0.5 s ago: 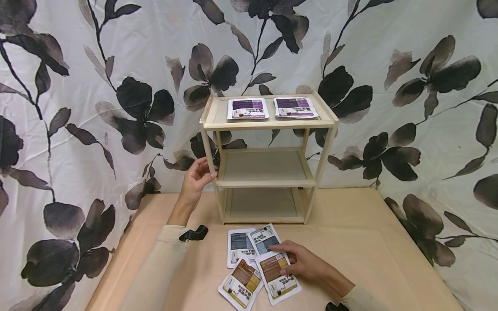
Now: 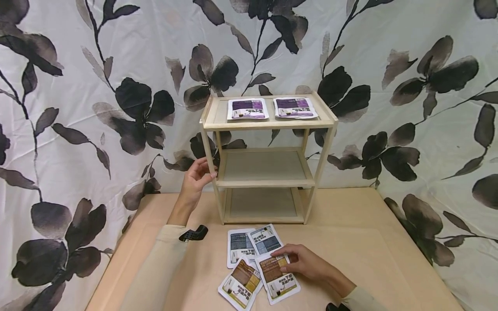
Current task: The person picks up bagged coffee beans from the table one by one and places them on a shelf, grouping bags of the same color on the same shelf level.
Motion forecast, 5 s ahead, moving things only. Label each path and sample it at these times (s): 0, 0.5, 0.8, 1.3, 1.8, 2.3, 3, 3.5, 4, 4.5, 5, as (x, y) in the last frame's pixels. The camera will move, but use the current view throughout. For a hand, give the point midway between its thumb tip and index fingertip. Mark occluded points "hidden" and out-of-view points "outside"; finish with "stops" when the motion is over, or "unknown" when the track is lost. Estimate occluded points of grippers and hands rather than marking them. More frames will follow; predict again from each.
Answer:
brown and yellow coffee bag: (279, 276) (279, 275) (279, 267) (278, 250) (282, 222) (283, 193) (279, 174) (277, 166) (279, 161) (283, 159) (285, 160)
right hand: (283, 263) (284, 259) (284, 252) (286, 236) (291, 209) (294, 182) (292, 162) (290, 154) (292, 149) (298, 147) (300, 147)

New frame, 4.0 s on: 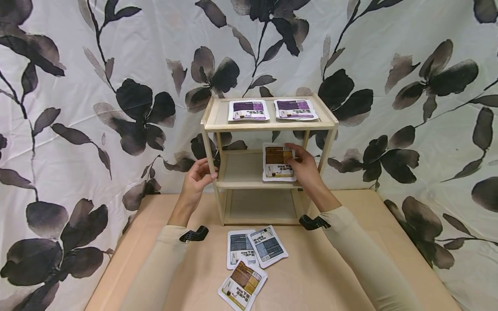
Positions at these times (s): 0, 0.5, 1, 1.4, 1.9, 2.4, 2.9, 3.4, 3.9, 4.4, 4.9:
right hand: (293, 151) (298, 149) (300, 149) (297, 147) (291, 155) (285, 166) (279, 178) (270, 194) (265, 211) (260, 226) (253, 250)

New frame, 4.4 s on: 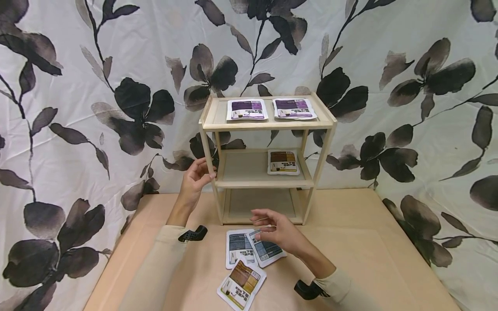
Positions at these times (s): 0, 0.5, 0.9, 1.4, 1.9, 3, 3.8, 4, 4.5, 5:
brown and yellow coffee bag: (241, 284) (241, 284) (241, 285) (236, 284) (236, 283) (241, 290) (234, 291) (235, 291) (243, 287) (249, 261)
right hand: (258, 225) (251, 248) (251, 265) (250, 274) (249, 273) (247, 279) (238, 280) (238, 281) (243, 275) (251, 250)

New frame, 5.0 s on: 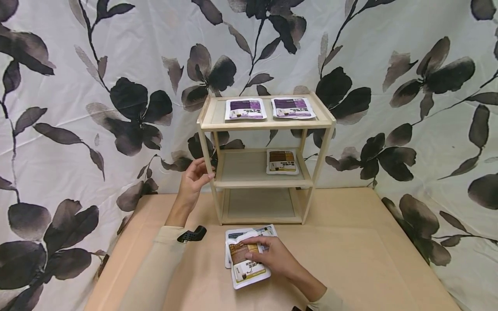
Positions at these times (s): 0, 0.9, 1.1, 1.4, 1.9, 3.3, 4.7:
brown and yellow coffee bag: (248, 262) (250, 219) (251, 210) (251, 197) (250, 183) (248, 161) (243, 165)
right hand: (249, 251) (258, 210) (260, 201) (261, 189) (261, 174) (259, 152) (262, 153)

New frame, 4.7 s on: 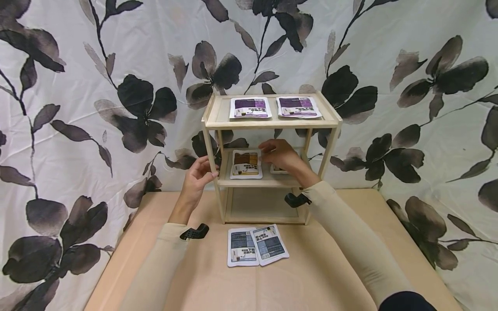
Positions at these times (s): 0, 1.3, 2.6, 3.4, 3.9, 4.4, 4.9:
blue and white coffee bag: (270, 244) (270, 244) (270, 244) (274, 250) (279, 254) (275, 250) (273, 242)
right hand: (266, 153) (264, 193) (268, 228) (271, 240) (281, 246) (282, 245) (281, 235)

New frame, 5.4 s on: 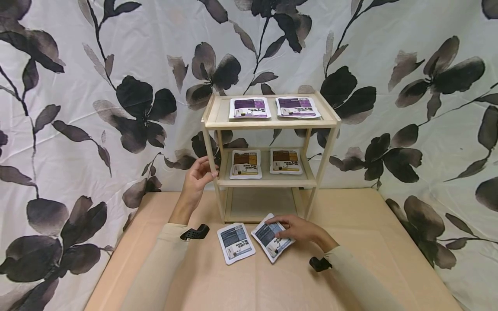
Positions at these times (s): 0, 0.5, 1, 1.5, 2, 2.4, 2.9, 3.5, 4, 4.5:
blue and white coffee bag: (273, 238) (273, 224) (275, 209) (274, 203) (275, 201) (279, 202) stops
right hand: (277, 230) (281, 219) (285, 205) (285, 198) (288, 196) (291, 197) (294, 198) (289, 197) (280, 202) (269, 212)

